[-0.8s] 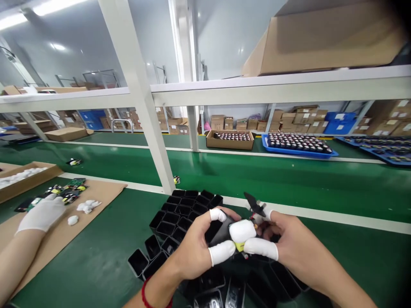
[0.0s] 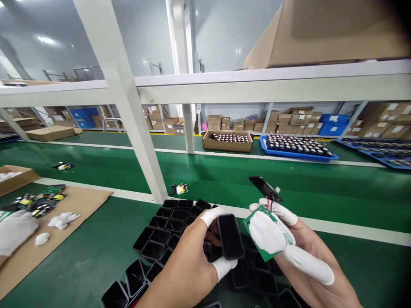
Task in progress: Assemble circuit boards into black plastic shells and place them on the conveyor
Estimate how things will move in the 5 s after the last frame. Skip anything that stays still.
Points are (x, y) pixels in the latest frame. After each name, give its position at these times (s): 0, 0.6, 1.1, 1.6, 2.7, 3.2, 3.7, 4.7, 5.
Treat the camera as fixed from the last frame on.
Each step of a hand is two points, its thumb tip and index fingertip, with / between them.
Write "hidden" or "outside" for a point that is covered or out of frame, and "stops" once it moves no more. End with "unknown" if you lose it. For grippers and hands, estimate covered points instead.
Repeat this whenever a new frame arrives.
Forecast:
green circuit board with white paste and black plug cap: (267, 232) (259, 226) (256, 236) (256, 235) (244, 236) (244, 238) (243, 235) (239, 238) (229, 230)
left hand: (238, 257)/(230, 211) (249, 277)/(219, 227) (237, 266)/(232, 213) (251, 275)/(242, 219) (238, 259)/(247, 222) (235, 263)/(254, 233) (241, 264)/(255, 240) (230, 264)/(251, 226) (245, 265)/(243, 223)
right hand: (287, 245)/(269, 204) (288, 268)/(277, 213) (271, 271)/(277, 222) (269, 278)/(276, 224) (257, 285)/(254, 229) (256, 286)/(251, 229) (257, 277)/(252, 224) (252, 272)/(244, 227) (239, 250)/(235, 209)

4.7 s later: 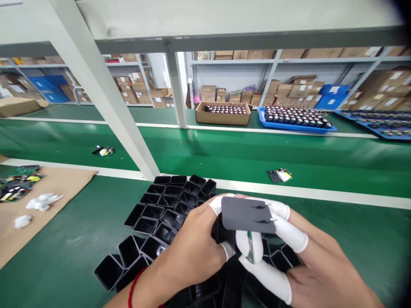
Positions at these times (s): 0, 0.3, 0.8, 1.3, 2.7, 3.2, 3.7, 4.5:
green circuit board with white paste and black plug cap: (249, 238) (232, 217) (239, 226) (256, 210) hidden hidden hidden hidden
black plastic shell: (225, 229) (224, 220) (229, 229) (246, 217) outside stops
green circuit board with white paste and black plug cap: (283, 175) (283, 175) (283, 175) (283, 175) (283, 175) (298, 162) (323, 140) (254, 222)
black plastic shell: hidden hidden hidden hidden hidden hidden (225, 210) (221, 225)
left hand: (225, 238)/(249, 201) (241, 239)/(240, 199) (225, 229)/(237, 212) (226, 222)/(226, 192) unknown
right hand: (250, 249)/(244, 206) (236, 228)/(232, 185) (226, 224)/(220, 198) (233, 208)/(221, 194) (312, 164)/(315, 161) unknown

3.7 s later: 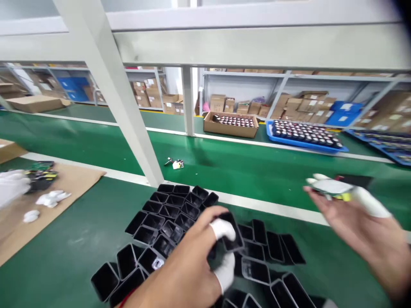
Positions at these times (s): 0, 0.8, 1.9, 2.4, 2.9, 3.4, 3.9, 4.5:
green circuit board with white paste and black plug cap: hidden (256, 259) (252, 253) (247, 250) (242, 236) (241, 242) (240, 238) (238, 222)
black plastic shell: (228, 233) (224, 254) (227, 251) (227, 250) (231, 239) (230, 245) (227, 240) (251, 232)
left hand: (228, 260)/(241, 234) (230, 273)/(235, 213) (231, 269)/(243, 218) (231, 271)/(241, 217) (238, 268)/(229, 206) (239, 268)/(239, 216) (232, 254)/(232, 207) (244, 257)/(234, 214)
right hand: (358, 191)/(331, 185) (267, 289)/(287, 223) (256, 289)/(267, 238) (253, 284)/(263, 233) (234, 276)/(236, 206) (235, 238)/(222, 215) (236, 236)/(223, 220) (252, 222)/(236, 218)

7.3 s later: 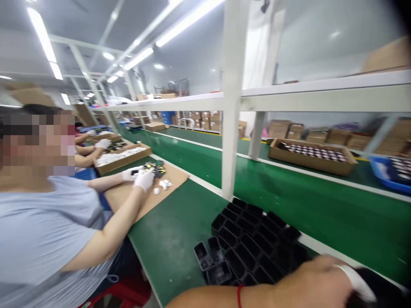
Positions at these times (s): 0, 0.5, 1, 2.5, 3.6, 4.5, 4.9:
black plastic shell: (376, 289) (376, 284) (376, 278) (373, 273) stops

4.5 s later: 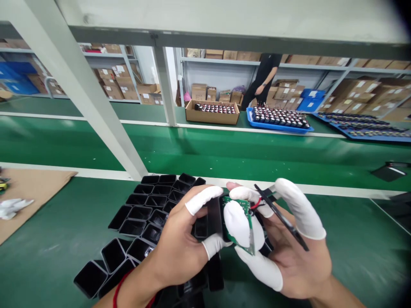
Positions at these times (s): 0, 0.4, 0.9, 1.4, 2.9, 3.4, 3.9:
green circuit board with white paste and black plug cap: (240, 224) (238, 224) (236, 223) (234, 222) (237, 216) (228, 206) (222, 198)
black plastic shell: (215, 219) (215, 220) (213, 219) (213, 219) (225, 212) (217, 206) (211, 202)
right hand: (244, 247)/(275, 181) (245, 253)/(282, 193) (245, 253)/(295, 190) (243, 244)/(279, 190) (229, 232)/(217, 188) unknown

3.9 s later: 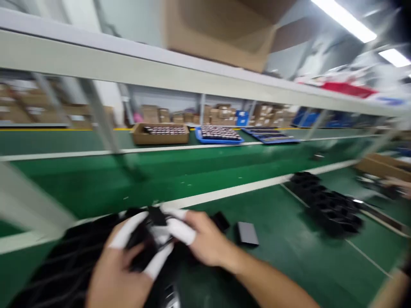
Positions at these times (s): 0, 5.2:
green circuit board with white paste and black plug cap: (159, 231) (225, 173)
black plastic shell: (146, 240) (224, 177)
right hand: (160, 224)/(151, 231) (246, 229)/(242, 209)

